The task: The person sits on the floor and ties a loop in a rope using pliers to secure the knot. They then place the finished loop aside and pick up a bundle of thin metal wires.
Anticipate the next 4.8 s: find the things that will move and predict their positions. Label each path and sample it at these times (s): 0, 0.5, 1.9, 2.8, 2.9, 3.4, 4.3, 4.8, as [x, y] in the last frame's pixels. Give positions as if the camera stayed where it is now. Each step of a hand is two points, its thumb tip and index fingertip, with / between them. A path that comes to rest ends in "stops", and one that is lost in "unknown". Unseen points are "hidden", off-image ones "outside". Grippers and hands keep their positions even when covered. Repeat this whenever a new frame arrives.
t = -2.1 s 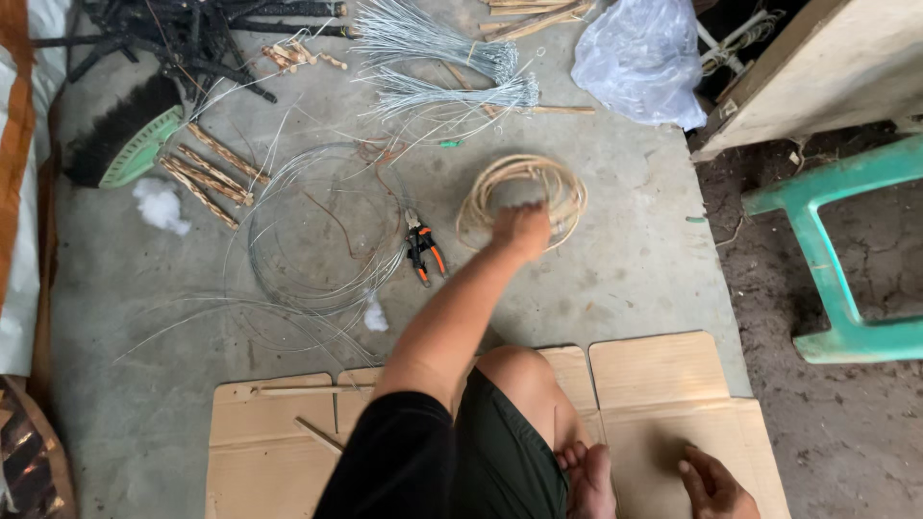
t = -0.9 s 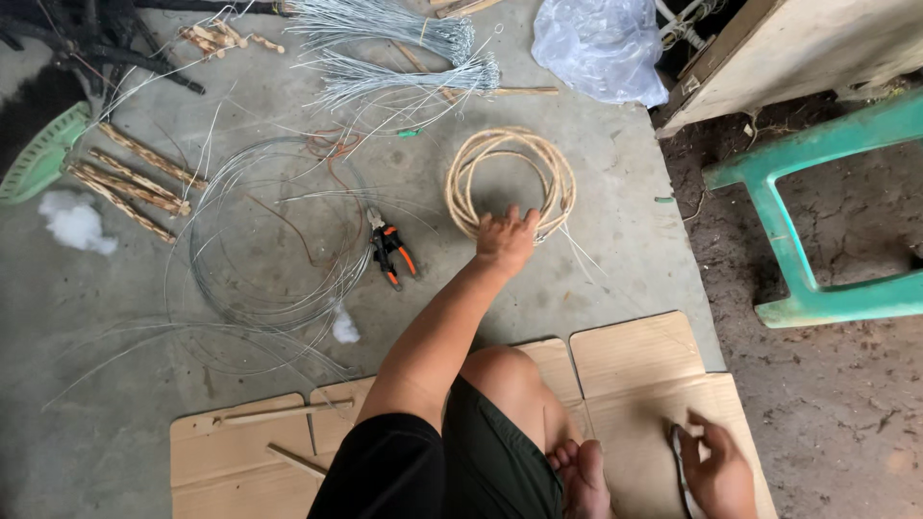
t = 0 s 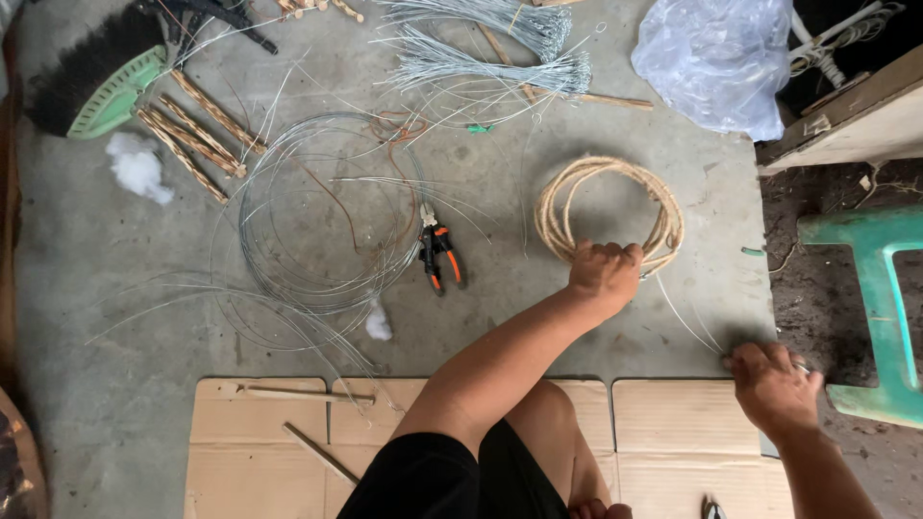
coiled rope loops: [609, 216] [667, 297] [675, 307] stops
bundle of long thin wires: [260, 306] [260, 306] [279, 369] [402, 380] [413, 383] [443, 369] [461, 391] [213, 461]
thin wire folded in two: [689, 320] hidden hidden hidden outside outside hidden outside
left hand: [627, 264]/[624, 263] [676, 354]/[677, 341] [322, 375]/[337, 378] [462, 407]/[482, 425] [478, 418]/[506, 430] [532, 437]/[555, 445] [545, 491]/[564, 477] [55, 411]/[102, 413]
right hand: [737, 362]/[742, 355] [656, 439]/[658, 431] [724, 454]/[708, 457] [609, 455]/[606, 456] [548, 490]/[549, 470] [564, 473]/[557, 461] outside/[583, 515] outside

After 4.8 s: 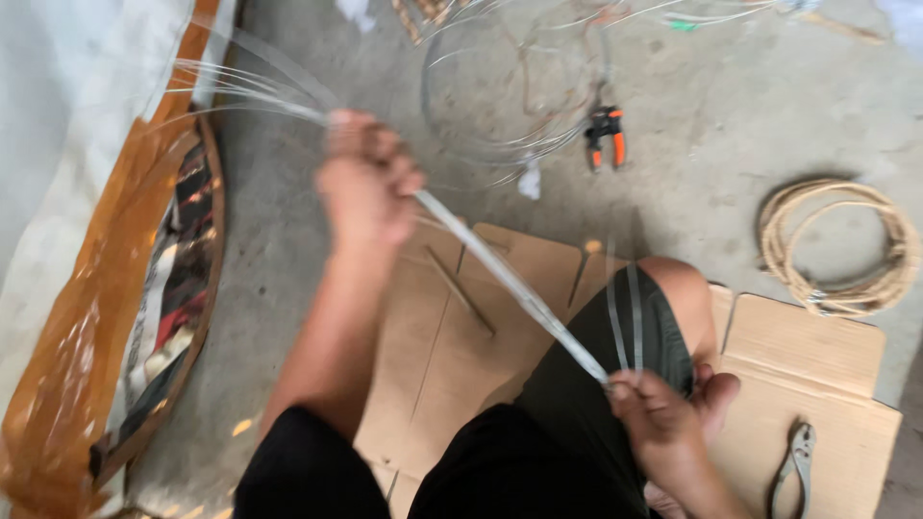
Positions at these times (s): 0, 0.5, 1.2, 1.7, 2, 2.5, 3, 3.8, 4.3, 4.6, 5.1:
silver pliers: [795, 469] [795, 469] [795, 469] [795, 469] [795, 469] [887, 466] outside outside outside stops
bundle of long thin wires: [425, 202] [360, 290] [383, 251] [390, 256] stops
thin wire folded in two: [623, 310] [779, 313] outside outside outside outside hidden hidden outside [893, 105] [830, 120]
left hand: [337, 114]/[366, 129] [364, 230]/[364, 237] [387, 188]/[381, 192] [501, 201]/[454, 172] [478, 237]/[440, 189] [409, 209]/[343, 214] [520, 235]/[486, 192] [483, 290]/[443, 273] [496, 292]/[462, 281] [486, 301]/[453, 288] [467, 297]/[448, 280]
right hand: [613, 389]/[605, 384] [720, 355]/[714, 349] [919, 369]/[914, 368] [854, 203]/[848, 208] [846, 251]/[842, 252] [889, 398]/outside outside [805, 208]/[782, 219] [885, 145]/[871, 152] outside [909, 108]/outside

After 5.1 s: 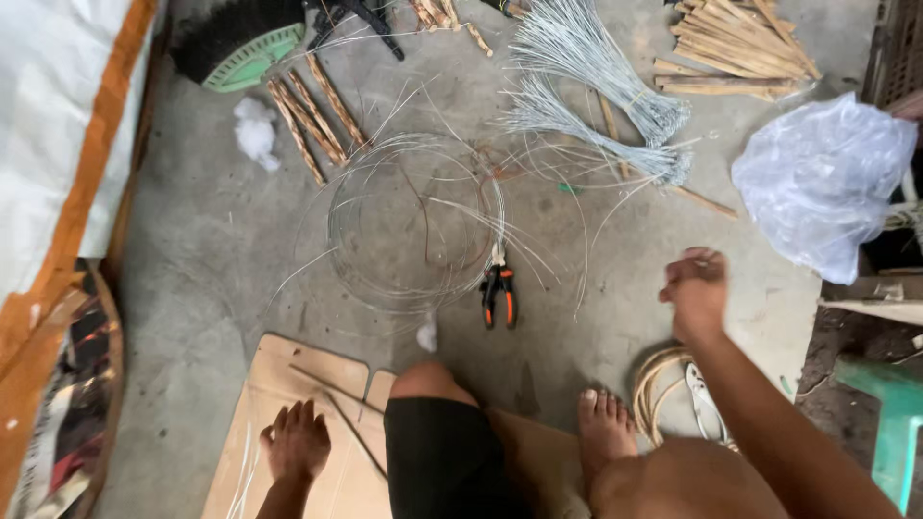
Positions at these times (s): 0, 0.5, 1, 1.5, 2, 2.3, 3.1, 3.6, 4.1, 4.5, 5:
thin wire folded in two: [629, 255] [592, 258] [531, 276] [344, 272] [418, 271] [425, 273] [454, 271] [491, 255] hidden hidden hidden
small bunch of looped wires: [577, 159] [577, 159] [577, 159] [577, 159] [564, 157] [589, 158] [663, 214] [613, 211] [420, 240] [410, 230] [429, 227]
left hand: [323, 408]/[309, 388] [333, 481]/[312, 466] [528, 310]/[517, 291] [397, 318]/[411, 320] [453, 312]/[469, 315] [460, 309]/[475, 313] [480, 290]/[494, 291] [513, 277]/[530, 274] [430, 225]/[450, 251] [422, 220]/[443, 253] [462, 228]/[475, 256]
right hand: [676, 260]/[689, 246] [587, 275]/[593, 279] [569, 326]/[552, 300] [580, 211]/[583, 165] [602, 192]/[598, 187] [622, 195]/[616, 179] [701, 263]/[686, 259] [612, 255]/[602, 252] [614, 232]/[574, 230] [572, 264]/[532, 287] [549, 252]/[507, 269]

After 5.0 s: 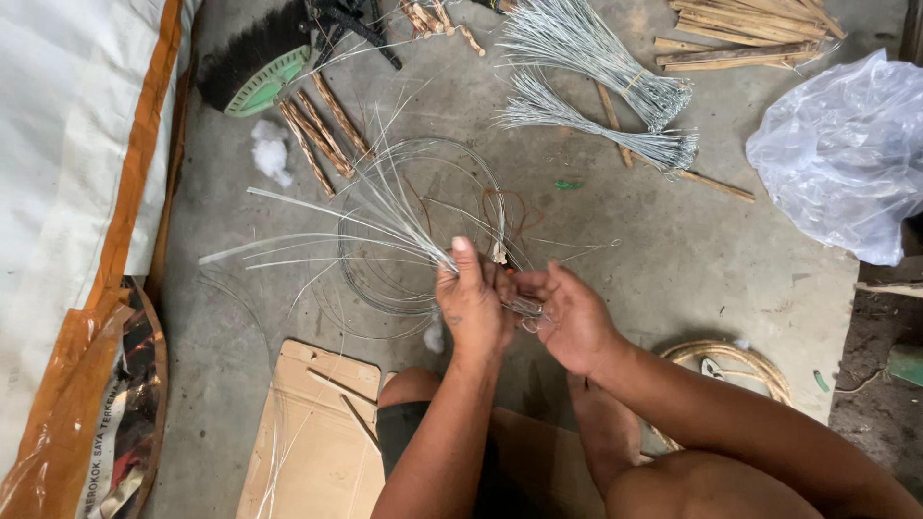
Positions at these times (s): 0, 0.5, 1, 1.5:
small bunch of looped wires: [411, 245] [461, 211] [670, 239] [681, 245]
left hand: [457, 241]/[472, 268] [529, 254]/[540, 264] [587, 328]/[579, 320] [555, 287]/[583, 286]
right hand: [557, 260]/[514, 277] [572, 250]/[523, 253] [664, 206]/[659, 246] [658, 235]/[654, 272]

